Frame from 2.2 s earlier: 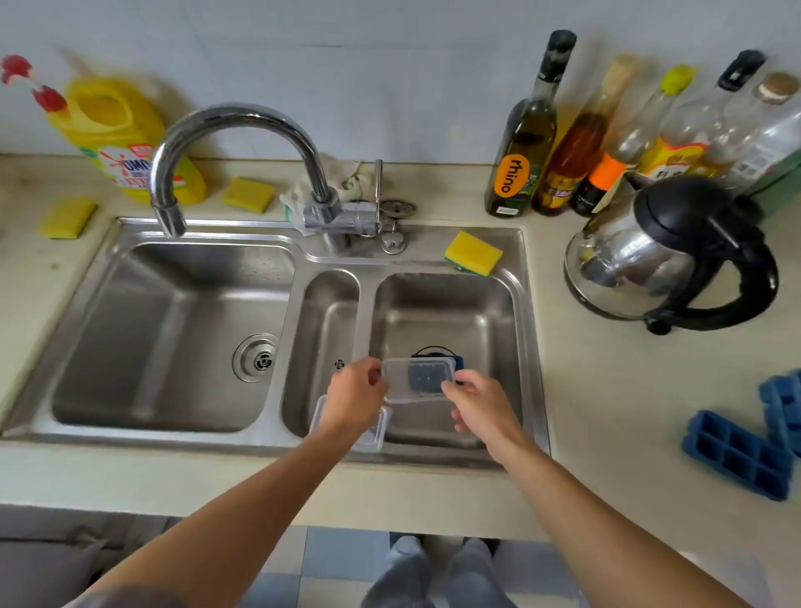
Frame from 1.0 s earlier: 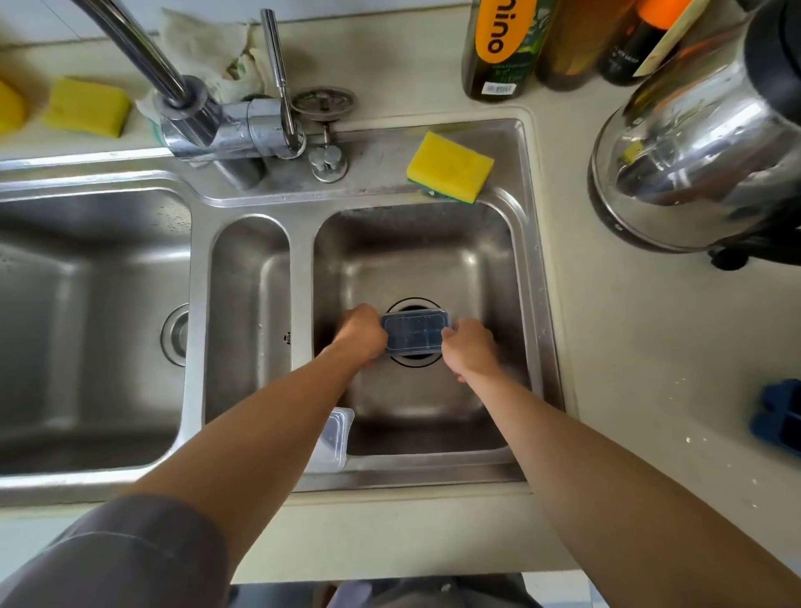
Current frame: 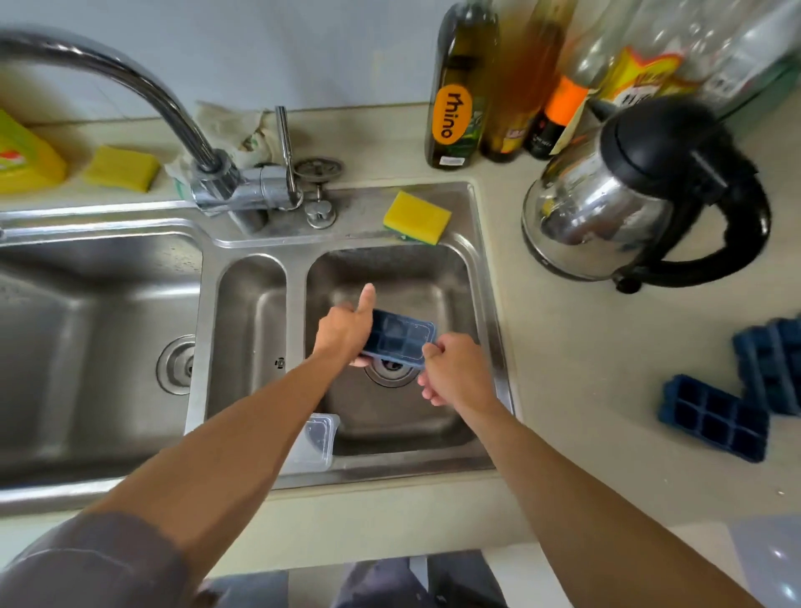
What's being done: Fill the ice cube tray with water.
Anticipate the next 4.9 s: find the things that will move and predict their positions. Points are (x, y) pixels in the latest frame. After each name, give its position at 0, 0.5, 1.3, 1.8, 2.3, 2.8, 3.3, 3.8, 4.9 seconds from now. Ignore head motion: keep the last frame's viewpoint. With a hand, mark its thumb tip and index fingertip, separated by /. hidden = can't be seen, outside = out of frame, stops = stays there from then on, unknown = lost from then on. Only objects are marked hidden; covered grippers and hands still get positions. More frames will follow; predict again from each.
clear plastic tray lid: (399, 337) (438, 273) (481, 267) (500, 259) (472, 263) (439, 298) (415, 320) (516, 320) outside
blue ice cube tray: (399, 341) (440, 278) (482, 273) (498, 269) (472, 269) (440, 306) (415, 328) (517, 328) outside
left hand: (371, 284)/(364, 318) (405, 198)/(395, 245) (453, 229)/(443, 166) (512, 113)/(475, 171) (435, 127)/(414, 220) (401, 242)/(414, 287) (383, 271)/(392, 311) (487, 266)/(480, 303) outside
right hand: (431, 346)/(420, 360) (476, 197)/(499, 255) (512, 167)/(489, 202) (568, 142)/(498, 237) (506, 165)/(491, 213) (448, 203)/(452, 262) (435, 261)/(427, 311) (560, 313)/(547, 346) outside

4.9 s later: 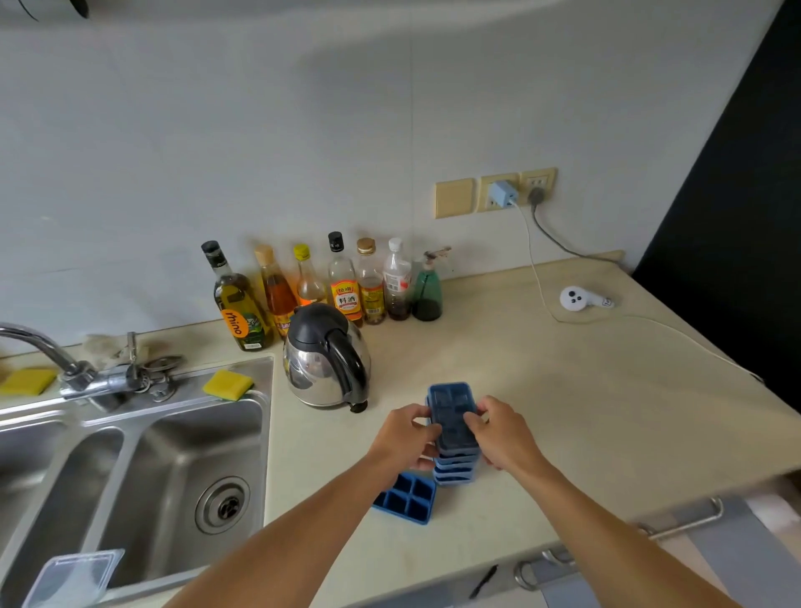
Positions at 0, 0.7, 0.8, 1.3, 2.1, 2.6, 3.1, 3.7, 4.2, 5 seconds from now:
blue ice cube tray: (407, 496) (400, 497) (377, 503) (204, 491) (227, 501) stops
steel kettle with black handle: (325, 357) (325, 357) (325, 357) (325, 357) (325, 357) (325, 357) (324, 356) (317, 388) (273, 453) (233, 488)
left hand: (437, 424)/(440, 414) (368, 488)/(361, 481) (346, 490)/(342, 486) (159, 491)/(172, 488) (194, 491)/(193, 497) (189, 463)/(196, 463) (203, 435)/(211, 443) (223, 431)/(231, 439) (208, 455)/(227, 458) (156, 502)/(189, 510)
right hand: (467, 412)/(471, 417) (419, 518)/(416, 515) (399, 516)/(395, 515) (215, 486)/(218, 498) (221, 496)/(222, 490) (247, 417)/(261, 418) (341, 337)/(340, 364) (334, 368)/(326, 408) (275, 399)/(287, 450) (162, 414)/(189, 460)

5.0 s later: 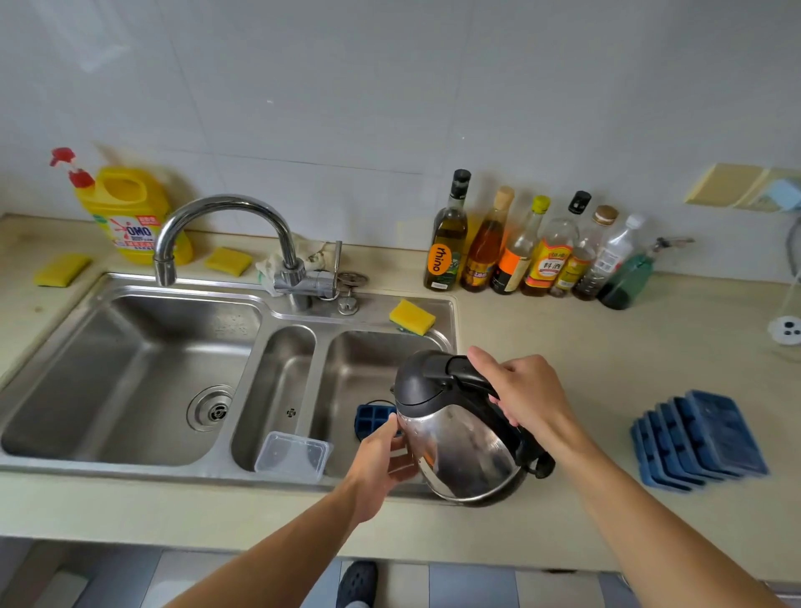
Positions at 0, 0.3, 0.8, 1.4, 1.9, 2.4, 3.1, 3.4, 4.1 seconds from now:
steel kettle with black handle: (459, 426) (457, 423) (454, 422) (455, 423) (460, 423) (472, 426) (486, 427) (487, 427) (485, 420)
left hand: (394, 417)/(420, 434) (390, 415)/(417, 432) (386, 416)/(409, 430) (387, 419)/(409, 435) (394, 418)/(421, 441) (404, 421)/(432, 442) (417, 420)/(444, 436) (418, 418)/(445, 433) (419, 411)/(445, 430)
right hand: (473, 347)/(508, 402) (462, 339)/(496, 392) (447, 334)/(482, 386) (447, 336)/(482, 387) (456, 335)/(490, 386) (474, 336)/(508, 390) (493, 336)/(528, 392) (493, 334)/(529, 387) (491, 327)/(525, 381)

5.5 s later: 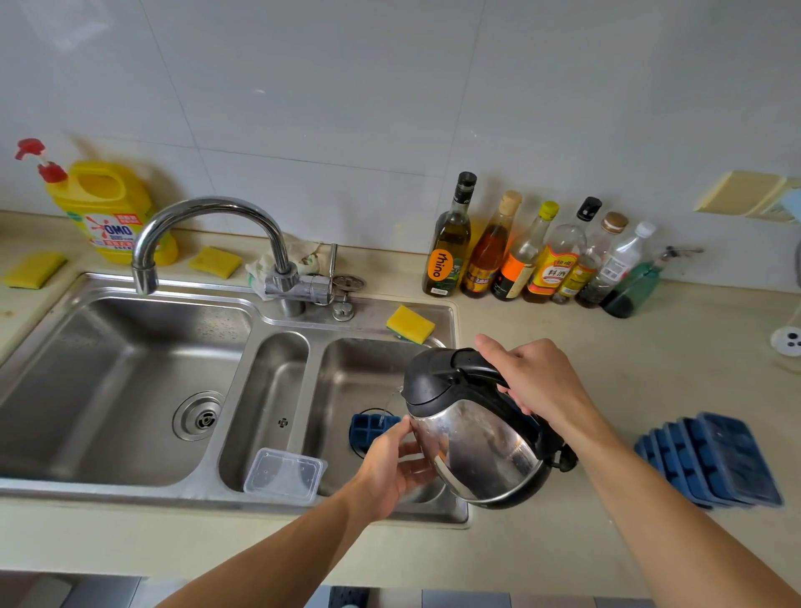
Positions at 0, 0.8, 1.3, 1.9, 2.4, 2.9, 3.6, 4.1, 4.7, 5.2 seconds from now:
clear plastic tray lid: (285, 476) (285, 476) (285, 476) (285, 476) (285, 476) (285, 476) (285, 476) (285, 476) (288, 478) (370, 438)
steel kettle with black handle: (474, 426) (457, 423) (452, 422) (451, 421) (450, 412) (504, 366) (530, 339) stops
left hand: (407, 421)/(435, 444) (390, 421)/(416, 437) (388, 421)/(413, 437) (386, 421)/(409, 434) (384, 403)/(407, 424) (460, 325)/(464, 324) (515, 333)/(512, 306) (366, 408)/(362, 400) (271, 459)/(266, 445) (342, 426)/(343, 415)
right hand: (479, 336)/(516, 393) (455, 332)/(491, 387) (446, 333)/(481, 386) (446, 331)/(480, 382) (467, 327)/(494, 382) (579, 328)/(558, 379) (603, 334)/(579, 364) (461, 384)/(465, 389) (316, 465)/(322, 474) (389, 430)/(393, 427)

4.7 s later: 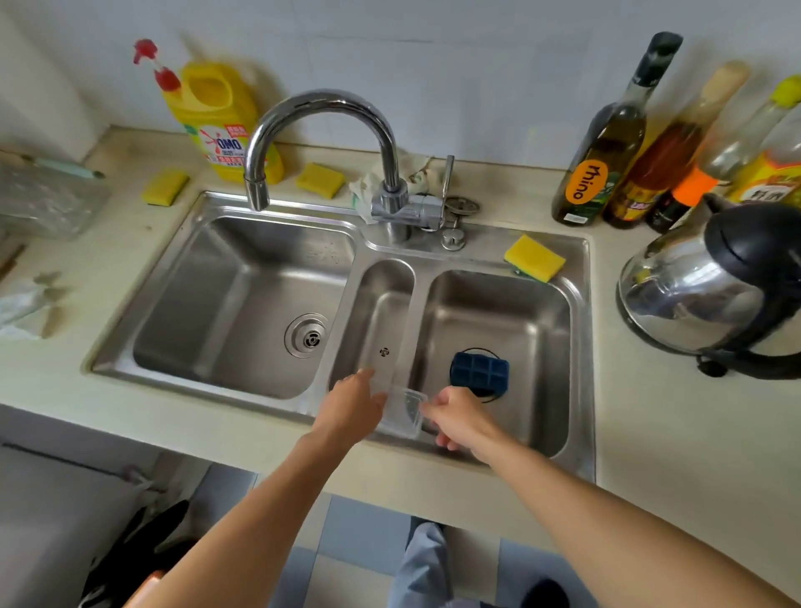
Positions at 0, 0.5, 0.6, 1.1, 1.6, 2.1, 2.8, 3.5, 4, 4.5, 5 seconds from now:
blue ice cube tray: (479, 372) (479, 372) (479, 372) (479, 372) (479, 372) (480, 372) (527, 364) (571, 315) (536, 290) (616, 318) outside
clear plastic tray lid: (396, 411) (480, 382) (482, 383) (483, 368) (480, 369) (481, 368) (530, 361) (575, 312) (539, 287) (620, 314) outside
left hand: (378, 390)/(372, 375) (448, 365)/(449, 354) (454, 362)/(458, 352) (456, 357)/(458, 347) (453, 363)/(453, 357) (451, 364)/(459, 358) (497, 312)/(495, 338) (584, 232)/(547, 282) (522, 243)/(514, 269) (617, 268)/(605, 298) outside
right hand: (423, 402)/(428, 412) (502, 376)/(507, 374) (503, 391)/(508, 390) (512, 380)/(511, 370) (504, 376)/(505, 377) (501, 377)/(500, 382) (561, 325)/(578, 360) (592, 261)/(592, 312) (573, 239)/(553, 287) (654, 274)/(634, 315) outside

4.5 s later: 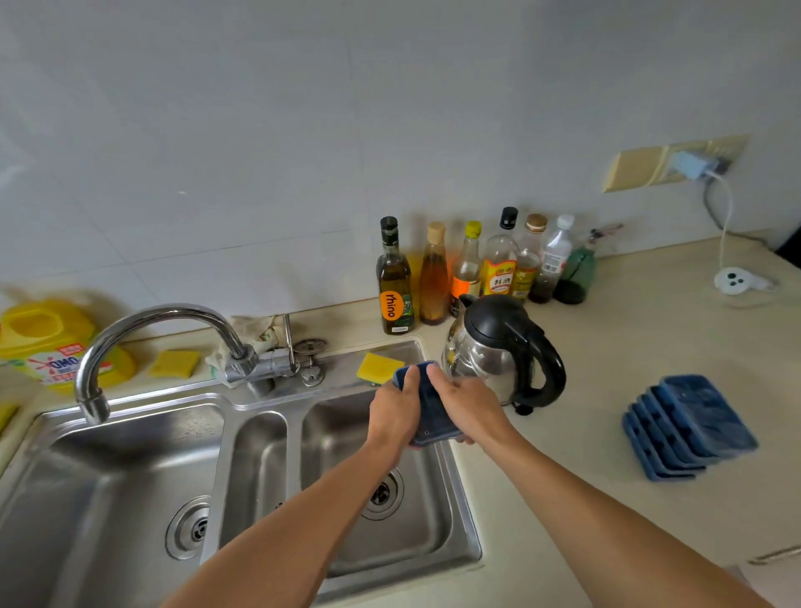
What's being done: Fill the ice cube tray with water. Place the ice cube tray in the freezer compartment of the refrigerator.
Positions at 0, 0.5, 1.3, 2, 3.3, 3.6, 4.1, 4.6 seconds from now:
blue ice cube tray: (702, 419) (702, 419) (702, 419) (725, 440) outside outside stops
blue ice cube tray: (427, 405) (691, 409) (706, 408) (717, 399) outside outside stops
clear plastic tray lid: (427, 401) (682, 401) (705, 399) (718, 392) outside outside stops
stack of blue ice cube trays: (661, 438) (661, 438) (661, 438) (686, 458) outside stops
left hand: (410, 369)/(417, 392) (664, 380)/(659, 398) (676, 382)/(670, 405) (696, 390)/(699, 419) outside outside outside outside
right hand: (430, 367)/(439, 397) (705, 394)/(708, 400) (746, 389)/(742, 410) (749, 391)/(695, 415) outside outside outside outside

